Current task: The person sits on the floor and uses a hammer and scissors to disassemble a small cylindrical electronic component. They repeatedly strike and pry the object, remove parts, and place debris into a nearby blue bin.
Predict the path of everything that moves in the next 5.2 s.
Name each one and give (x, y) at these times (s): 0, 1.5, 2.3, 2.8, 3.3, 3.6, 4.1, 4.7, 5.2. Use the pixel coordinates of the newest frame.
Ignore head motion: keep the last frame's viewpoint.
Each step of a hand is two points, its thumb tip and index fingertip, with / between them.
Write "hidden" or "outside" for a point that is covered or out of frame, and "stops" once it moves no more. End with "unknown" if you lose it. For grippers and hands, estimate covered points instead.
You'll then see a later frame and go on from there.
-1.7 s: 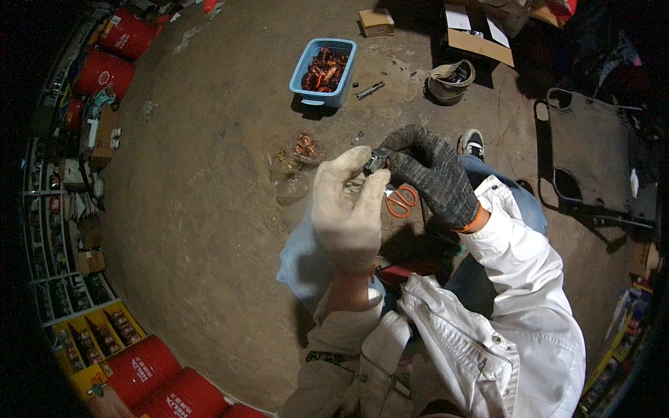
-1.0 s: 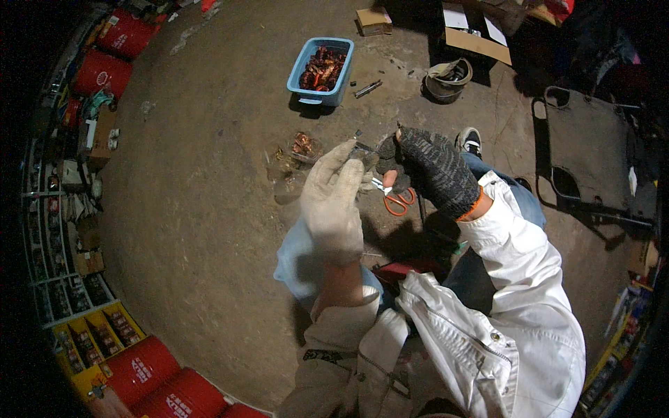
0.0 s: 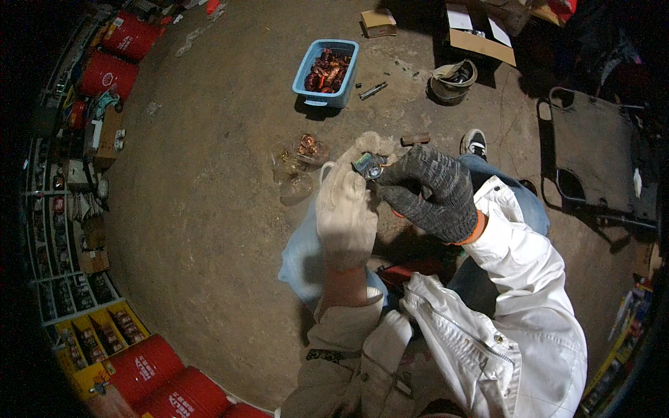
small metal and green electronic component: (368, 166) (388, 171) (383, 168) (383, 162) (302, 162) (280, 183) (246, 202) (221, 207) (323, 168)
orange-handled scissors: (393, 202) (393, 202) (393, 202) (393, 202) (393, 202) (391, 193) (394, 195) (408, 97) (354, 196)
left hand: (350, 172)/(360, 140) (375, 187)/(380, 148) (375, 181)/(369, 146) (380, 177)/(374, 139) (293, 166)/(295, 138) (299, 188)/(277, 166) (266, 202)/(246, 192) (224, 211)/(212, 203) (327, 182)/(304, 157)
right hand: (386, 200)/(382, 176) (392, 182)/(387, 153) (404, 166)/(399, 152) (392, 169)/(387, 151) (413, 135)/(421, 131) (390, 198)/(395, 185) (396, 200)/(397, 204) (417, 95)/(424, 81) (383, 192)/(381, 140)

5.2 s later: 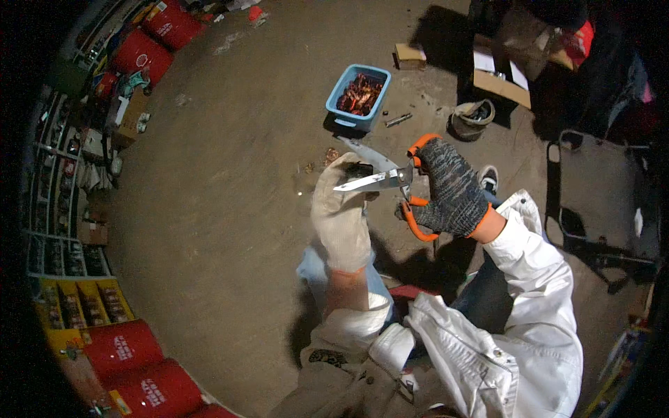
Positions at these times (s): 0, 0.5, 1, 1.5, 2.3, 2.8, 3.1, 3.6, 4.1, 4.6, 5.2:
small metal and green electronic component: (361, 170) (353, 168) (351, 185) (354, 201) (343, 201) (348, 194) (350, 192) (352, 198) (351, 202) (354, 198) (359, 202)
orange-handled scissors: (402, 178) (410, 172) (411, 181) (408, 202) (389, 224) (388, 220) (390, 220) (396, 209) (395, 223) (391, 228) (397, 203)
left hand: (362, 183)/(345, 159) (347, 181)/(337, 159) (337, 183)/(344, 168) (335, 179)/(345, 180) (307, 189)/(327, 184) (314, 176)/(337, 178) (314, 176)/(338, 176) (324, 180)/(343, 174) (327, 180)/(339, 176) (330, 177)/(340, 174) (334, 180)/(344, 183)
right hand: (409, 200)/(413, 154) (413, 202)/(420, 162) (415, 211)/(414, 173) (413, 226)/(412, 197) (387, 247)/(394, 232) (401, 277)/(381, 251) (399, 274)/(382, 246) (399, 234)/(398, 198) (397, 243)/(395, 223) (400, 275)/(391, 259) (400, 231)/(402, 191)

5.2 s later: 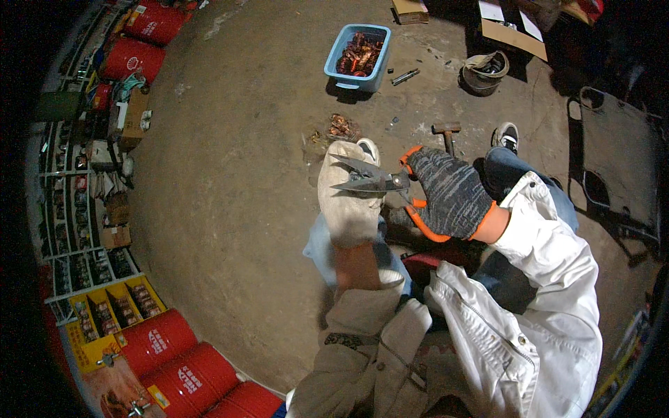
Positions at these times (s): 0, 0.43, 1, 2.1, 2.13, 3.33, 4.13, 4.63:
small metal and green electronic component: (361, 178) (351, 181) (355, 177) (347, 172) (347, 171) (350, 177) (335, 175) (335, 176)
orange-handled scissors: (398, 182) (402, 196) (403, 198) (396, 182) (397, 182) (404, 200) (412, 223) (413, 216)
left hand: (330, 157)/(342, 159) (333, 157)/(348, 163) (325, 155)/(340, 157) (322, 172)/(328, 159) (321, 173)/(329, 160) (324, 168)/(332, 161) (316, 168)/(316, 162) (315, 168)/(316, 160)
right hand: (407, 208)/(407, 163) (405, 218)/(405, 189) (424, 257)/(406, 238) (405, 209)/(408, 166) (405, 209)/(408, 164) (408, 225)/(400, 200) (440, 200)/(466, 258) (453, 214)/(449, 235)

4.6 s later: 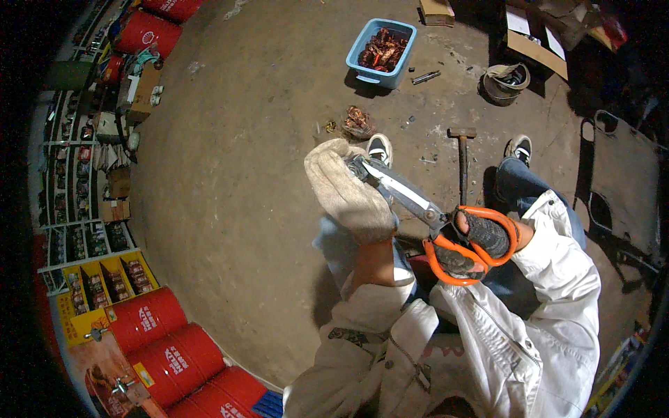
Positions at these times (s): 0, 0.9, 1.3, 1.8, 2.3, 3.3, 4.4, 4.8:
small metal and green electronic component: (359, 167) (363, 166) (363, 166) (367, 166) (369, 163) (378, 170) (393, 162) (412, 162)
orange-handled scissors: (434, 216) (440, 211) (435, 207) (441, 183) (420, 182) (422, 191) (449, 193) (449, 193)
left hand: (339, 156)/(341, 149) (337, 152)/(351, 145) (339, 150)/(349, 143) (348, 153)/(348, 145) (367, 149)/(358, 144) (376, 147)/(358, 142) (369, 142)/(374, 137) (395, 144)/(392, 138)
right hand: (473, 219)/(467, 238) (472, 263)/(440, 234) (442, 239)/(436, 219) (436, 208)/(444, 168) (432, 207)/(430, 165) (428, 221)/(426, 194) (417, 164)/(418, 146) (421, 165)/(427, 151)

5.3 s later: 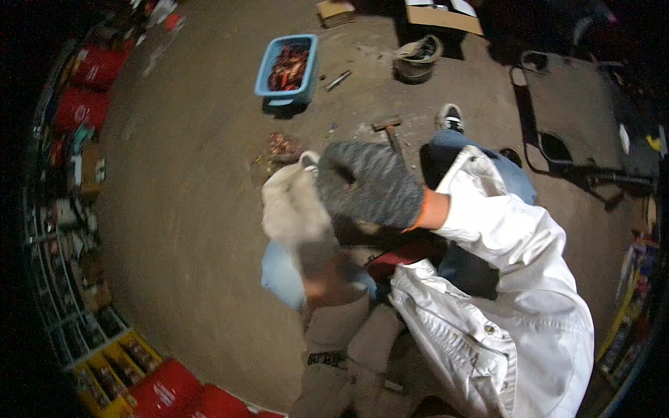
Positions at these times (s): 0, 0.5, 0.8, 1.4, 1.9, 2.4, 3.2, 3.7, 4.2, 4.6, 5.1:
small metal and green electronic component: (317, 180) (303, 176) (339, 172) (373, 184) (381, 204) (388, 223) (394, 224) (393, 221) (396, 220) (398, 219) (408, 227)
left hand: (296, 174)/(295, 169) (282, 172)/(282, 159) (310, 159)/(309, 155) (360, 172)/(347, 169) (386, 198)/(385, 191) (356, 208)/(364, 202) (371, 202)/(377, 198) (370, 201)/(374, 196) (375, 198)/(379, 193) (379, 199)/(379, 193) (430, 229)/(404, 201)
right hand: (328, 189)/(327, 167) (319, 191)/(326, 177) (368, 202)/(374, 187) (389, 202)/(399, 190) (397, 222)/(398, 201) (399, 236)/(393, 223) (408, 236)/(408, 219) (406, 230)/(402, 218) (410, 228)/(405, 212) (409, 236)/(402, 207) (424, 231)/(401, 217)

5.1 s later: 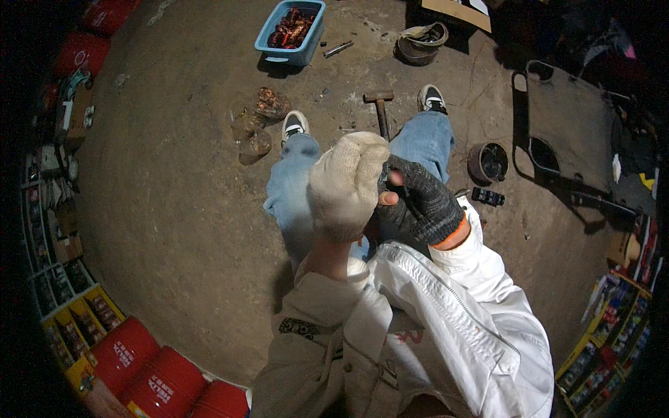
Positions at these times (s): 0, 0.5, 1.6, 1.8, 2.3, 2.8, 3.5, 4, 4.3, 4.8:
small metal and green electronic component: (384, 178) (391, 180) (386, 166) (389, 169) (390, 169) (392, 178) (388, 168) (391, 164) (391, 168) (391, 171)
left hand: (407, 182)/(383, 148) (412, 190)/(390, 148) (368, 141)/(378, 144) (373, 144)/(382, 147) (381, 151)/(388, 144) (386, 159)/(389, 147) (377, 148)/(376, 140) (378, 145)/(382, 141) (394, 163)/(387, 133) (382, 149)/(386, 142)
right hand: (400, 186)/(377, 167) (381, 198)/(376, 175) (393, 185)/(393, 160) (396, 181)/(396, 162) (394, 186)/(395, 162) (391, 199)/(393, 175) (386, 199)/(389, 165) (392, 185)/(393, 163) (396, 177)/(389, 170) (401, 167)/(390, 174)

